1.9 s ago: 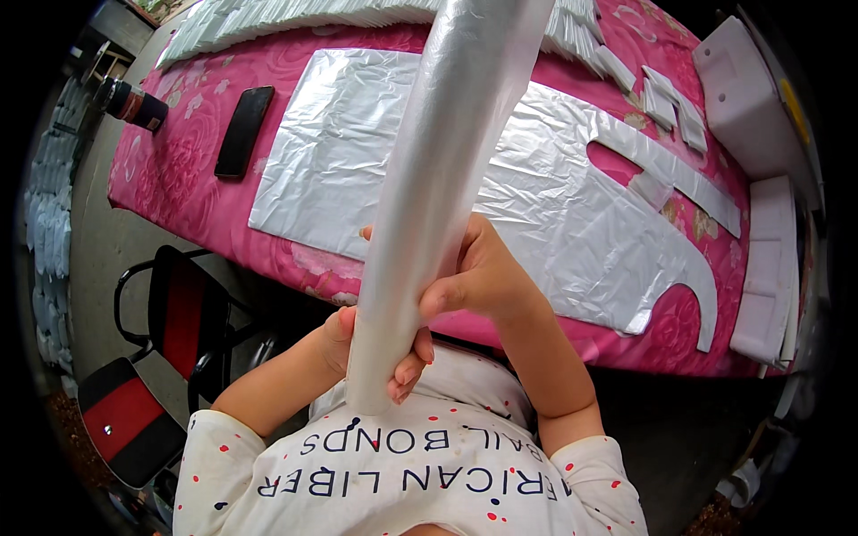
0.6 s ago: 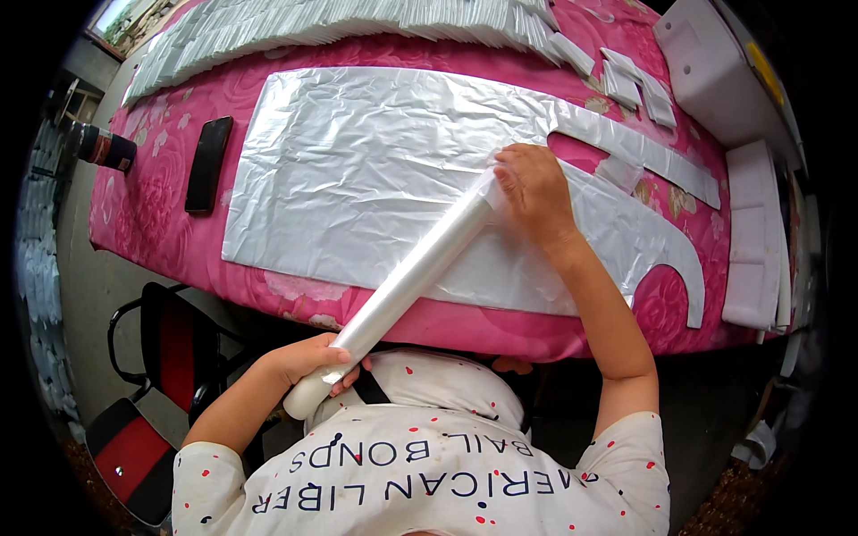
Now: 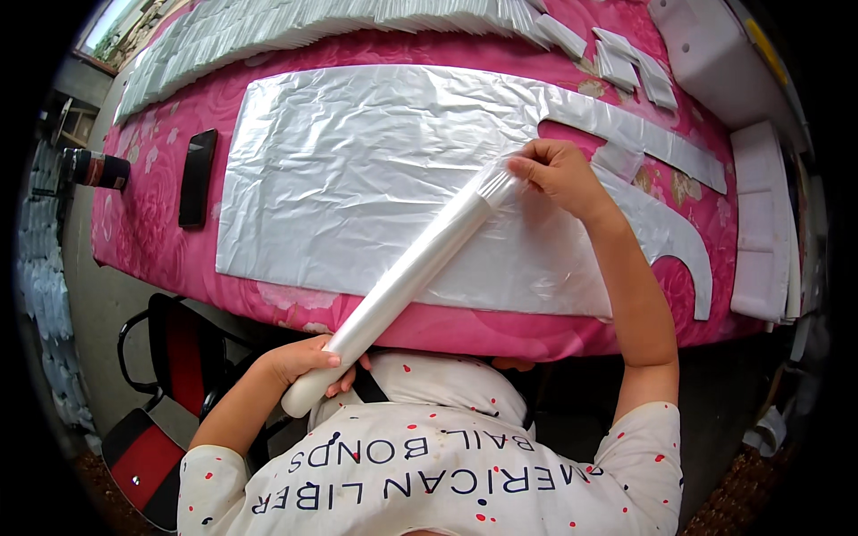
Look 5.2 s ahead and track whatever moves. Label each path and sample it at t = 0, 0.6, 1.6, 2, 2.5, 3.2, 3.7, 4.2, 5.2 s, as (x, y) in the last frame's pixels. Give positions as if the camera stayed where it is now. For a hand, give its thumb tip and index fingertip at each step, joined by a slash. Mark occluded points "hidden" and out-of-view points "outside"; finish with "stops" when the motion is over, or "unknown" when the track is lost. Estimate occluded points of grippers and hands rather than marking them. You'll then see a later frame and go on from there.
cream plastic pipe: (391, 295) (455, 331) (512, 204) (519, 228) (483, 114) (486, 122) stops
thin white plastic apron: (426, 255) (510, 200) (460, 207) (459, 226) (459, 225) (455, 238) (460, 197) (461, 192) (456, 207)
left hand: (337, 364)/(366, 368) (338, 370)/(352, 339) (457, 367)/(467, 298) (438, 348)/(471, 301) (438, 346)/(471, 320) (435, 315)/(449, 251) (458, 279)/(455, 220) (438, 239)/(455, 201) (434, 224)/(421, 161)
right hand: (510, 163)/(514, 171) (593, 120)/(591, 126) (534, 234)/(533, 190) (551, 264)/(549, 222) (505, 129)/(490, 94) (475, 275)/(463, 251) (471, 230)/(478, 232) (491, 221)/(467, 190) (473, 213)/(486, 235)

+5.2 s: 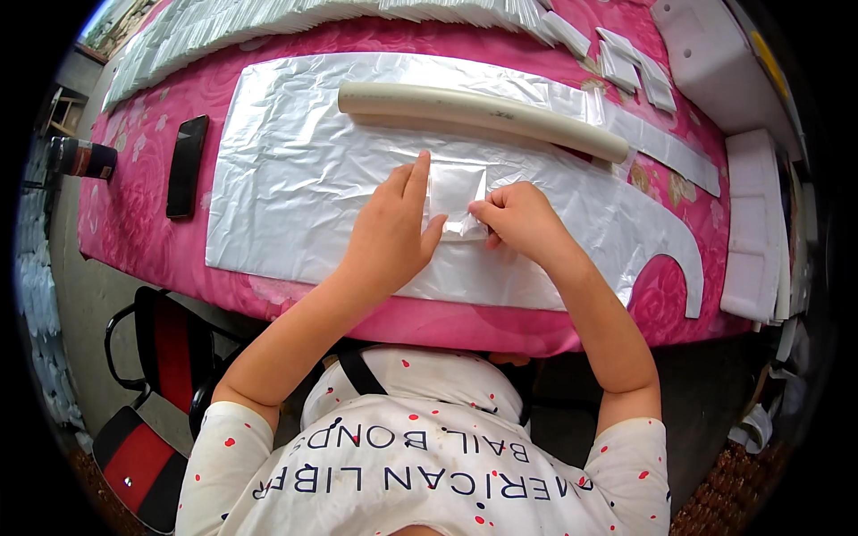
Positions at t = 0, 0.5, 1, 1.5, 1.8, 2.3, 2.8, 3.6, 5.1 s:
cream plastic pipe: (485, 114) (485, 114) (485, 114) (485, 114) (485, 114) (485, 114) (485, 114) (502, 110) (520, 223)
thin white plastic apron: (457, 201) (462, 205) (421, 224) (385, 314) (651, 95) (662, 76) stops
thin white plastic apron: (389, 161) (389, 161) (389, 161) (389, 161) (389, 161) (389, 161) (389, 161) (389, 161) (450, 181)
left hand: (435, 217)/(424, 153) (488, 269)/(467, 180) (363, 335)/(371, 330) (370, 336)/(370, 317) (390, 327)/(394, 306) (398, 303)/(411, 282) (416, 329)/(432, 309) (463, 145)/(499, 95) (266, 196)/(267, 195)
right hand: (474, 208)/(486, 230) (480, 231)/(503, 224) (375, 241)/(387, 184) (413, 308)/(414, 301) (670, 102)/(665, 98) (632, 104)/(639, 87) (589, 271)/(583, 254) (592, 255)/(606, 218) (503, 352)/(529, 347)

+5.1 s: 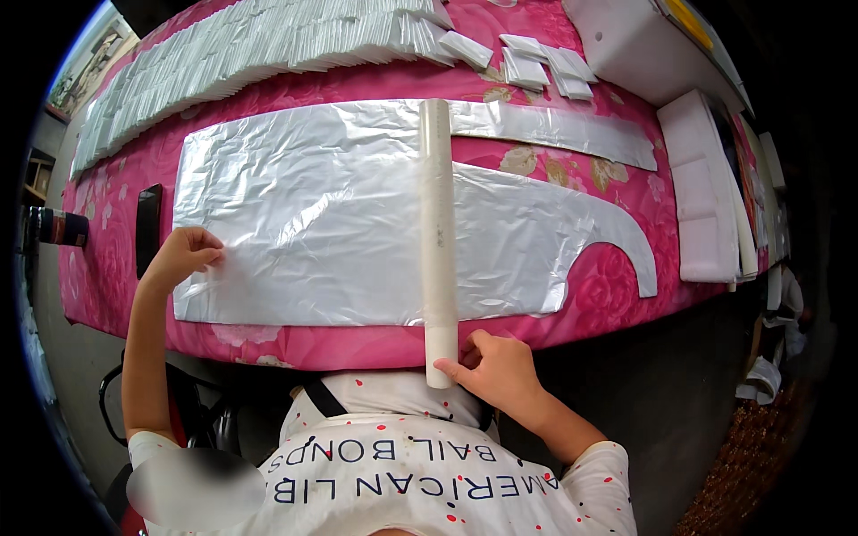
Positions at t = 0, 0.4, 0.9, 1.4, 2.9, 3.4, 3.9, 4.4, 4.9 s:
cream plastic pipe: (438, 241) (444, 248) (435, 248) (436, 248) (438, 248) (273, 249) (211, 243) (215, 230) (254, 204)
thin white plastic apron: (369, 214) (371, 212) (372, 208) (375, 207) (326, 207) (277, 223) (221, 213) (230, 187) (255, 168)
left hand: (216, 253)/(217, 251) (249, 217)/(253, 193) (418, 266)/(417, 219) (414, 268)/(416, 221) (416, 269)/(410, 212) (202, 301)/(190, 262) (243, 349)/(195, 312) (217, 359)/(264, 331) (286, 352)/(282, 318)
right hand: (443, 364)/(472, 355) (442, 370)/(460, 369) (436, 248)/(446, 272) (539, 100)/(528, 91) (445, 311)/(432, 268) (291, 275)/(268, 245) (185, 254)/(177, 218) (173, 207)/(195, 174) (257, 284)/(252, 233)

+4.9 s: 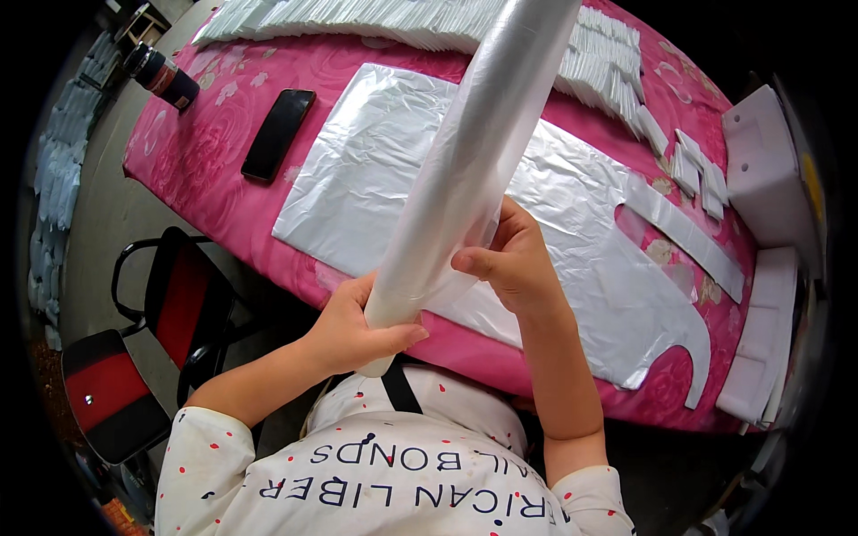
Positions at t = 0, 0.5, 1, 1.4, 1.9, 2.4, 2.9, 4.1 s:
cream plastic pipe: (459, 174) (500, 141) (526, 190) (506, 205) (455, 292) (444, 308) (425, 346) (494, 281)
thin white plastic apron: (476, 141) (518, 110) (554, 157) (538, 175) (487, 267) (477, 287) (611, 255) (536, 233)
left hand: (422, 335)/(424, 297) (426, 363)/(452, 333) (362, 311)/(443, 356) (420, 288)/(433, 300) (408, 338)/(407, 350) (400, 349)/(401, 366) (365, 384)/(367, 386) (469, 391)/(500, 338)
right hand: (450, 260)/(453, 203) (469, 279)/(470, 235) (457, 335)/(437, 269) (426, 314)/(434, 291) (551, 217)/(554, 209) (556, 230)/(560, 236) (682, 221)/(682, 227) (541, 295)/(548, 254)

